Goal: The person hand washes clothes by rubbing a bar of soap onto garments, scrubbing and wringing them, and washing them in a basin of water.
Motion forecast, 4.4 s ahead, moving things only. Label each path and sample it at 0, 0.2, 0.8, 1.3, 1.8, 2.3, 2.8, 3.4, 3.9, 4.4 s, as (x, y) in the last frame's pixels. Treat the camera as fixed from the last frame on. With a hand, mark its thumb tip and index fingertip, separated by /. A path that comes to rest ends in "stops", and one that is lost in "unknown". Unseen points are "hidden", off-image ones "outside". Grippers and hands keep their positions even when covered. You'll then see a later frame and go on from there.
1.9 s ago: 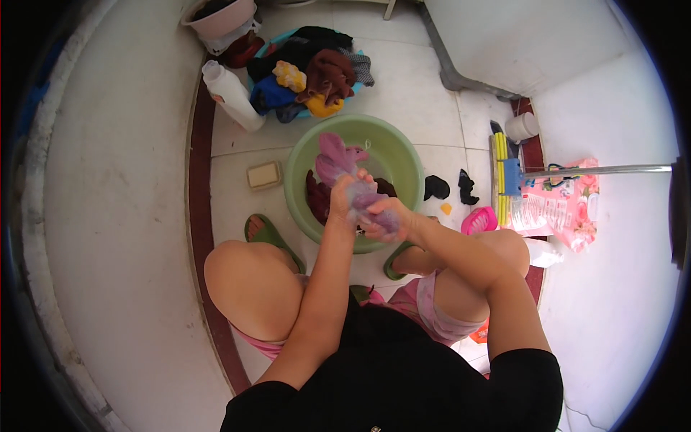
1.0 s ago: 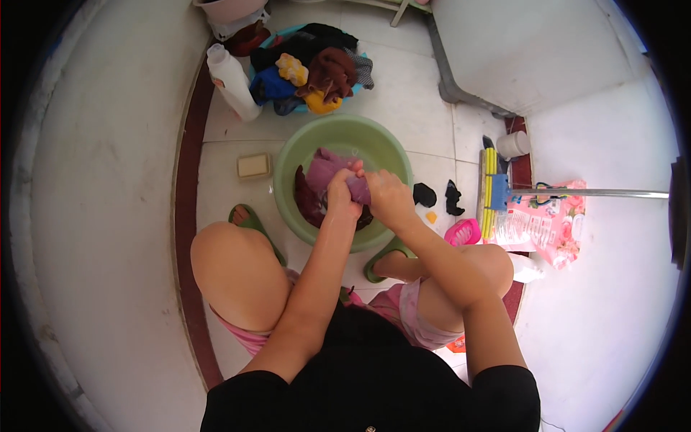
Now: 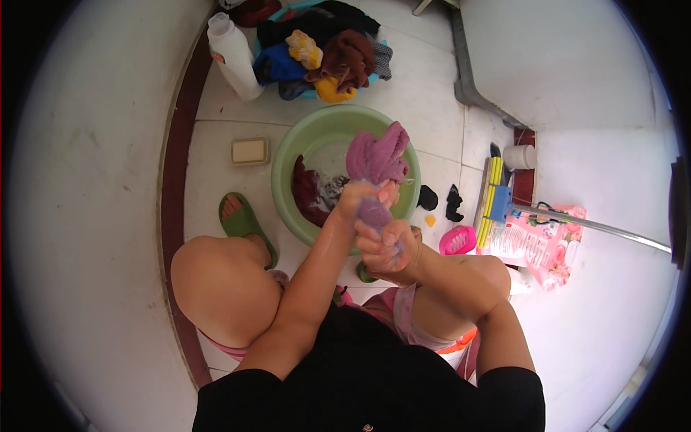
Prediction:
purple garment: (377, 167) (382, 175) (382, 219) (405, 258) (405, 258) (408, 238) (448, 285) (394, 258) (386, 257) (449, 316)
left hand: (380, 190)/(376, 198) (385, 204)/(386, 208) (384, 169)/(400, 175) (415, 226)/(409, 227) (397, 207)/(370, 175) (413, 203)/(409, 191) (420, 223)/(447, 223) (404, 208)/(402, 211) (401, 191)/(382, 174) (407, 230)/(438, 251)
right hand: (390, 239)/(379, 235) (412, 255)/(396, 254) (437, 173)/(386, 155) (387, 170)/(379, 167) (378, 165)/(397, 152) (436, 142)/(418, 133) (477, 189)/(448, 177) (386, 161)/(392, 165) (380, 158)/(383, 162) (463, 220)/(415, 198)

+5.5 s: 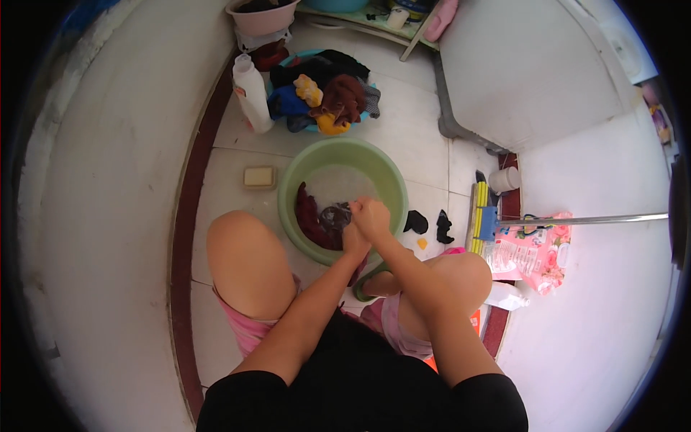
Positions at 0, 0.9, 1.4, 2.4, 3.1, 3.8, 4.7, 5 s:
purple garment: (357, 270) (301, 86) (311, 93) stops
brown garment: (335, 218) (333, 215) (336, 221) (311, 215) (326, 203) (337, 209) (320, 222) (340, 205)
left hand: (366, 220)/(357, 214) (318, 225)/(314, 230) (325, 226)/(324, 227) (321, 214)/(334, 224) (314, 216)/(314, 226) (333, 212)/(347, 209) (322, 210)/(334, 208) (330, 205)/(343, 203)
right hand: (344, 205)/(351, 204) (315, 114)/(320, 103) (339, 220)/(347, 214) (326, 237)/(331, 225) (340, 216)/(337, 202) (333, 199)/(345, 198) (316, 258)/(316, 245) (346, 186)/(355, 186)

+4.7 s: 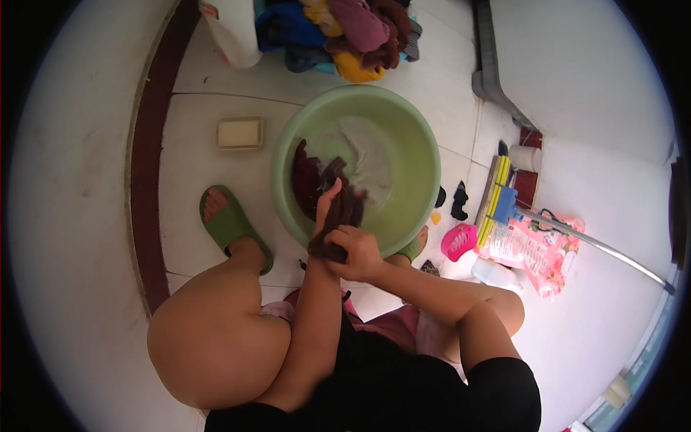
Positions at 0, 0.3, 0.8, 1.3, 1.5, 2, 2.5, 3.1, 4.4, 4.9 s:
brown garment: (342, 214) (368, 189) (346, 182) (392, 193) (398, 189) (439, 235) (432, 235) (387, 233) (373, 215) (352, 211)
left hand: (335, 180)/(350, 177) (347, 175)/(363, 171) (335, 176)/(331, 173) (374, 178)/(386, 176) (378, 184)/(354, 173) (404, 193)/(426, 180) (403, 213)/(418, 190) (371, 208)/(382, 170) (403, 202)/(400, 189) (380, 187)/(373, 173)
right hand: (331, 255)/(333, 239) (369, 149)/(378, 148) (345, 223)/(350, 210) (406, 165)/(406, 159) (415, 188)/(410, 188) (470, 229)/(466, 202) (486, 202)/(480, 177) (432, 220)/(417, 227) (417, 196)/(384, 181) (373, 196)/(373, 194)

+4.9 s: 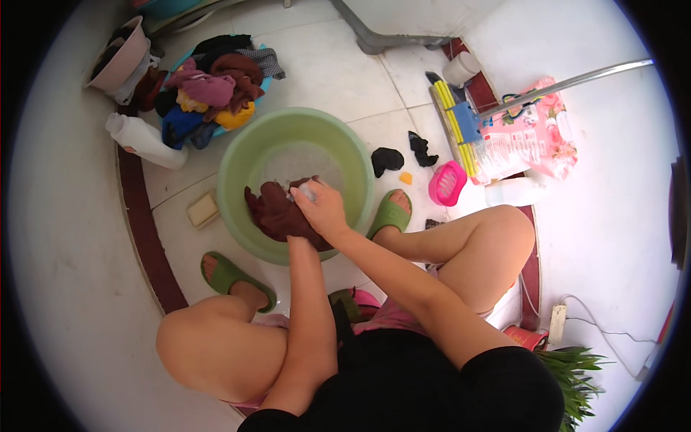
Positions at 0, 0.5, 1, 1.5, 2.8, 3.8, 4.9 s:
brown garment: (289, 214) (306, 204) (279, 191) (260, 206) (286, 227) (288, 266) (287, 249)
pair of black socks: (388, 161) (388, 161) (371, 157) (331, 145) (283, 189) stops
small yellow soap: (406, 178) (406, 178) (406, 178) hidden hidden (314, 200) hidden
left hand: (299, 183)/(289, 176) (315, 186)/(310, 178) (296, 175)/(294, 177) (246, 185)/(249, 175) (280, 186)/(282, 165) (329, 211)/(328, 190) (314, 199)/(309, 195)
right hand: (295, 193)/(299, 192) (341, 143)/(344, 141) (369, 170)/(371, 160) (360, 136)/(358, 125) (302, 227)/(265, 217) (308, 162)/(314, 144) (280, 205)/(298, 204)

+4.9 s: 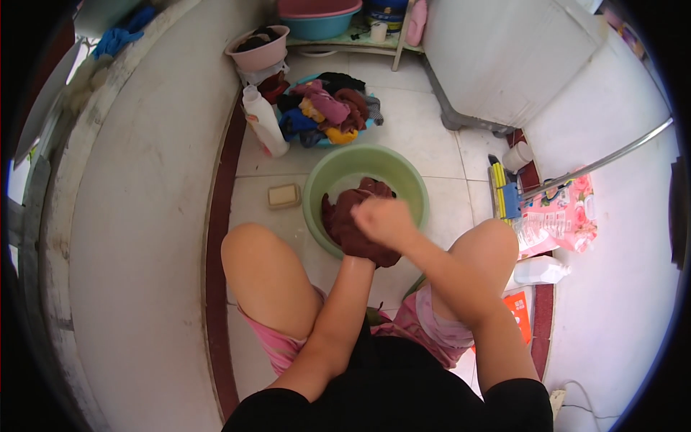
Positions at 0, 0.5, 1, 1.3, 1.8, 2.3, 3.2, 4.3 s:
brown garment: (358, 225) (370, 227) (361, 229) (373, 230) (369, 223) (359, 228) (384, 227) (365, 198)
left hand: (392, 194)/(389, 193) (410, 203)/(403, 201) (390, 200)/(398, 189) (407, 207)/(401, 195) (402, 204)/(398, 189) (398, 205)/(395, 186) (410, 205)/(406, 185) (355, 196)/(373, 187)
right hand: (369, 190)/(379, 197) (390, 177)/(396, 186) (356, 200)/(364, 207) (386, 178)/(390, 185) (359, 208)/(368, 216) (362, 233)/(379, 230) (389, 180)/(394, 187) (369, 211)/(385, 205)

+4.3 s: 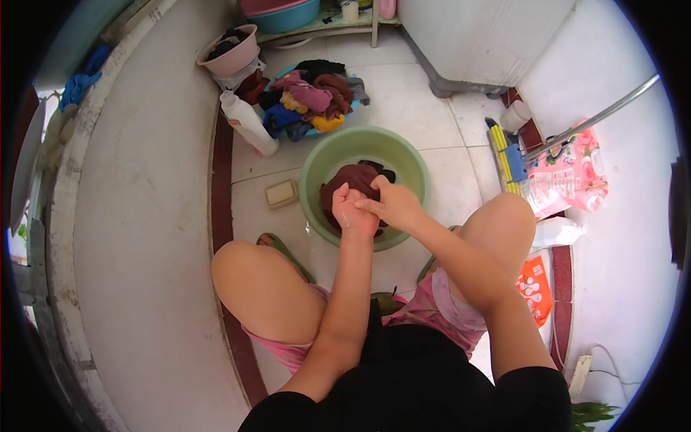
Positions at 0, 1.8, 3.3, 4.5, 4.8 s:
brown garment: (356, 186) (383, 221) (331, 206) (364, 206) (363, 213)
left hand: (345, 185)/(362, 173) (419, 193)/(411, 194) (366, 186)/(360, 170) (368, 177)/(371, 164) (371, 179)/(376, 162)
right hand: (362, 198)/(378, 189) (390, 160)/(398, 175) (430, 198)/(436, 199) (363, 165)/(358, 153) (367, 170)/(365, 157)

